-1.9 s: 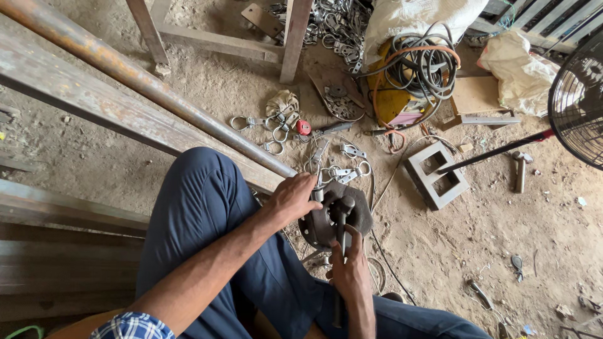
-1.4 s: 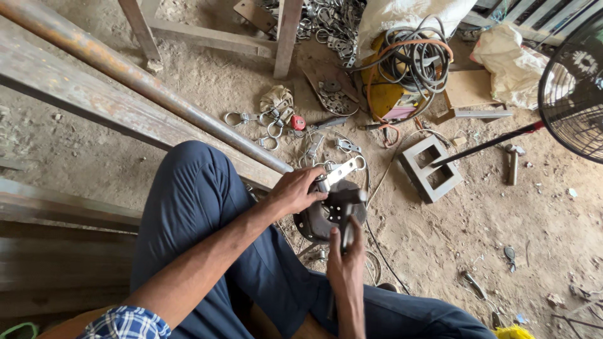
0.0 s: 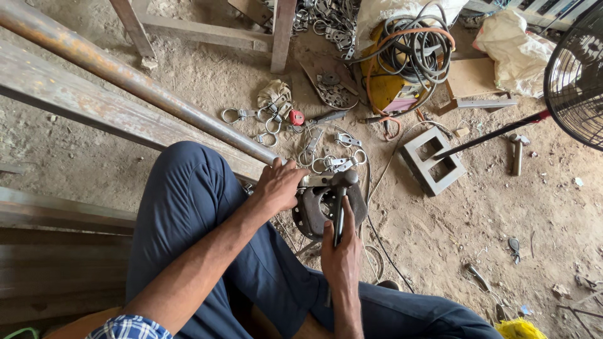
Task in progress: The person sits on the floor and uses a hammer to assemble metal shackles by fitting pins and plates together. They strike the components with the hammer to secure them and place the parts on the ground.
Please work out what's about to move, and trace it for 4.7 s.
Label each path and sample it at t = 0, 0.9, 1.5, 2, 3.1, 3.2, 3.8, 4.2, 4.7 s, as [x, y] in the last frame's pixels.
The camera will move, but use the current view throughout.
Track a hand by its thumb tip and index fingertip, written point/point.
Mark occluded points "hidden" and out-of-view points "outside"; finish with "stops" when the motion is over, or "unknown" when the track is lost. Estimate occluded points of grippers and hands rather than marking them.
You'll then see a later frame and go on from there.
hammer with dark metal handle: [338, 222] [337, 225] [352, 226] [336, 220] [339, 222] [339, 221] [351, 218] [369, 215] [337, 206]
left hand: [289, 198]/[304, 169] [291, 187]/[303, 167] [288, 183]/[299, 168] [290, 184]/[301, 166] [288, 183]/[299, 168] [287, 184]/[298, 169] [289, 183]/[298, 169] [284, 186]/[295, 174] [282, 187]/[293, 170]
right hand: [329, 220]/[348, 197] [327, 225]/[350, 197] [343, 228]/[364, 207] [329, 229]/[345, 202] [331, 227]/[349, 204] [331, 227]/[349, 203] [346, 223]/[362, 208] [358, 226]/[381, 209] [330, 220]/[344, 193]

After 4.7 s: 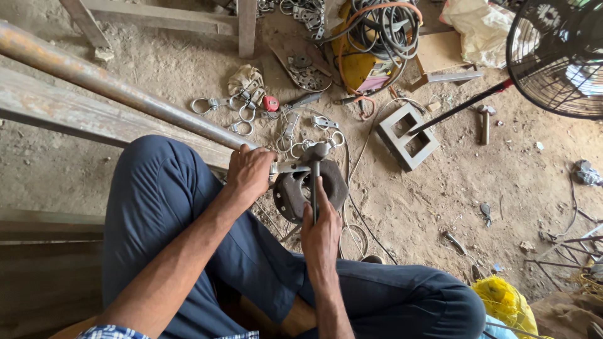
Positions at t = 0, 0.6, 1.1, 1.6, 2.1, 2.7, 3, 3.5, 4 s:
hammer with dark metal handle: [316, 188] [317, 200] [358, 207] [358, 231] [411, 224] [403, 209] [385, 220] [378, 220] [393, 217]
steel shackle with ring and holed strap: [281, 169] [286, 166] [290, 160] [291, 152] [282, 150] [287, 148] [317, 184] [317, 192] [319, 192]
left hand: [259, 175]/[268, 156] [267, 172]/[273, 161] [288, 175]/[296, 154] [287, 168]/[294, 147] [283, 162]/[287, 140] [287, 161]/[290, 139] [302, 195]/[320, 180] [301, 190]/[318, 182] [317, 169]/[315, 163]
right hand: [310, 203]/[322, 174] [310, 208]/[324, 183] [353, 216]/[368, 198] [356, 230]/[360, 221] [400, 224]/[433, 219] [391, 213]/[410, 201] [378, 220]/[387, 210] [373, 221]/[383, 211] [386, 227]/[405, 209]

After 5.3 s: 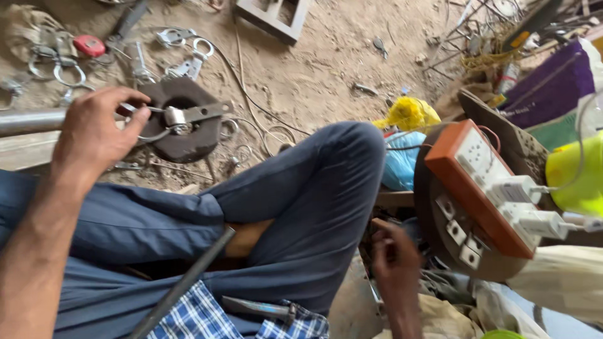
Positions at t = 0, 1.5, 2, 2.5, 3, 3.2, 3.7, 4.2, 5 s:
steel shackle with ring and holed strap: [175, 119] [127, 123] [167, 127] [157, 136] [152, 131] [150, 131] [134, 132] [163, 142] [164, 142]
small gray square metal plate: hidden [186, 122] [187, 121] [182, 134] [199, 137] [195, 139] [176, 134] stops
short yellow-brown blade strip: hidden [194, 100] [249, 97] [228, 125] [236, 118] [234, 120] [211, 134] [206, 135] [200, 136]
left hand: [146, 114]/[145, 102] [182, 136]/[180, 121] [174, 128]/[179, 127] [185, 135]/[182, 125] [215, 156]/[199, 115] [210, 151]/[196, 119] [195, 141]/[178, 112] [201, 145]/[178, 113] [197, 140]/[173, 109]
right hand: [377, 238]/[376, 221] [199, 115]/[193, 114] [237, 111]/[241, 103] [200, 139]/[211, 139] [211, 130]/[224, 132] [209, 129]/[215, 127] [195, 134]/[194, 113] [188, 139]/[186, 113] [180, 139]/[179, 112]

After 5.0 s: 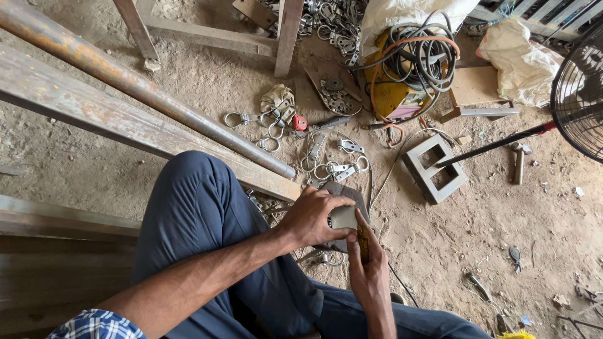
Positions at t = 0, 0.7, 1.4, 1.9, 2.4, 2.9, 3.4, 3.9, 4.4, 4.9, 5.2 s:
small gray square metal plate: [343, 218] [340, 214] [340, 213] [343, 215] [344, 220] [347, 230] stops
short yellow-brown blade strip: [363, 240] [363, 243] [372, 245] [375, 246] [375, 246] [382, 247] stops
left hand: [356, 239]/[352, 203] [352, 231]/[347, 199] [351, 230]/[346, 198] [354, 230]/[350, 200] [353, 239]/[352, 206] [354, 250]/[356, 217] [353, 251]/[357, 219] [353, 249]/[353, 222] [353, 252]/[356, 223] stops
right hand: [351, 233]/[359, 212] [353, 235]/[357, 216] [361, 238]/[359, 224] [360, 237]/[361, 223] [361, 236]/[360, 230] [368, 238]/[363, 241] stops

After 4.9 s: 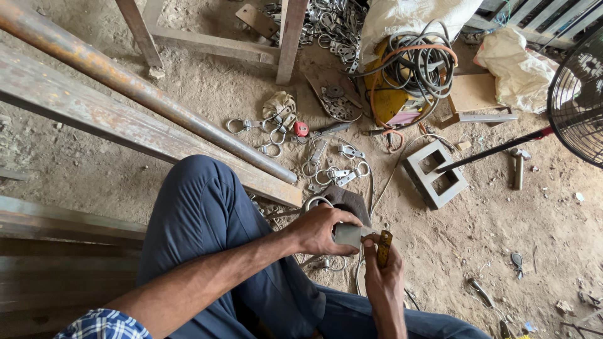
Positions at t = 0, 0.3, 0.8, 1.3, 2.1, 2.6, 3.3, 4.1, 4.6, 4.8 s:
steel shackle with ring and holed strap: [332, 218] [331, 218] [328, 216] [345, 221] [342, 215] [340, 215] [333, 211] stops
small gray square metal plate: [348, 234] [348, 236] [349, 239] [343, 218] [346, 220] stops
short yellow-brown blade strip: [383, 249] [384, 249] [382, 247] [417, 248] [428, 248] [411, 233] [379, 223] [369, 224] [366, 223] [362, 222]
left hand: [355, 256]/[357, 226] [355, 258]/[358, 227] [355, 261]/[360, 229] [345, 237]/[351, 208] [345, 236]/[349, 220] [346, 234]/[352, 219] [346, 230]/[350, 218] [347, 234]/[349, 218] [346, 231]/[349, 218] [348, 227]/[349, 218]
right hand: [368, 241]/[364, 245] [367, 240]/[363, 245] [371, 241]/[368, 238] [407, 236]/[411, 230] [421, 239]/[419, 228] [408, 243]/[403, 239] [378, 231]/[379, 230] [369, 233]/[371, 231] [365, 233]/[368, 229] [360, 232]/[364, 227]

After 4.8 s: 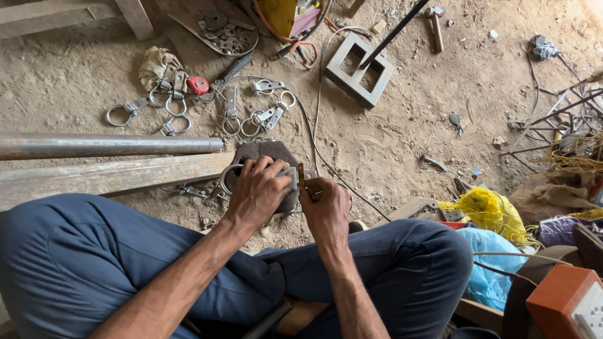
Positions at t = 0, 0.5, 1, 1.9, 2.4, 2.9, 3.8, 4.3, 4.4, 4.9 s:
short yellow-brown blade strip: [301, 178] [302, 177] [303, 178] [299, 178] [300, 175] [298, 170] [298, 167] [336, 189] [327, 192] [314, 176]
left hand: [291, 187]/[288, 177] [290, 186]/[288, 178] [290, 187]/[288, 177] [288, 185]/[287, 178] [282, 178]/[286, 180] [279, 181]/[285, 181] [282, 182]/[286, 182] [291, 189]/[287, 178] stops
right hand: [304, 189]/[306, 182] [302, 188]/[305, 182] [303, 186]/[307, 182] [300, 189]/[302, 183] [301, 182]/[302, 180] [298, 177]/[301, 176] [296, 174]/[304, 173] [338, 195]/[337, 182] [333, 199]/[333, 186] [312, 182]/[313, 177]

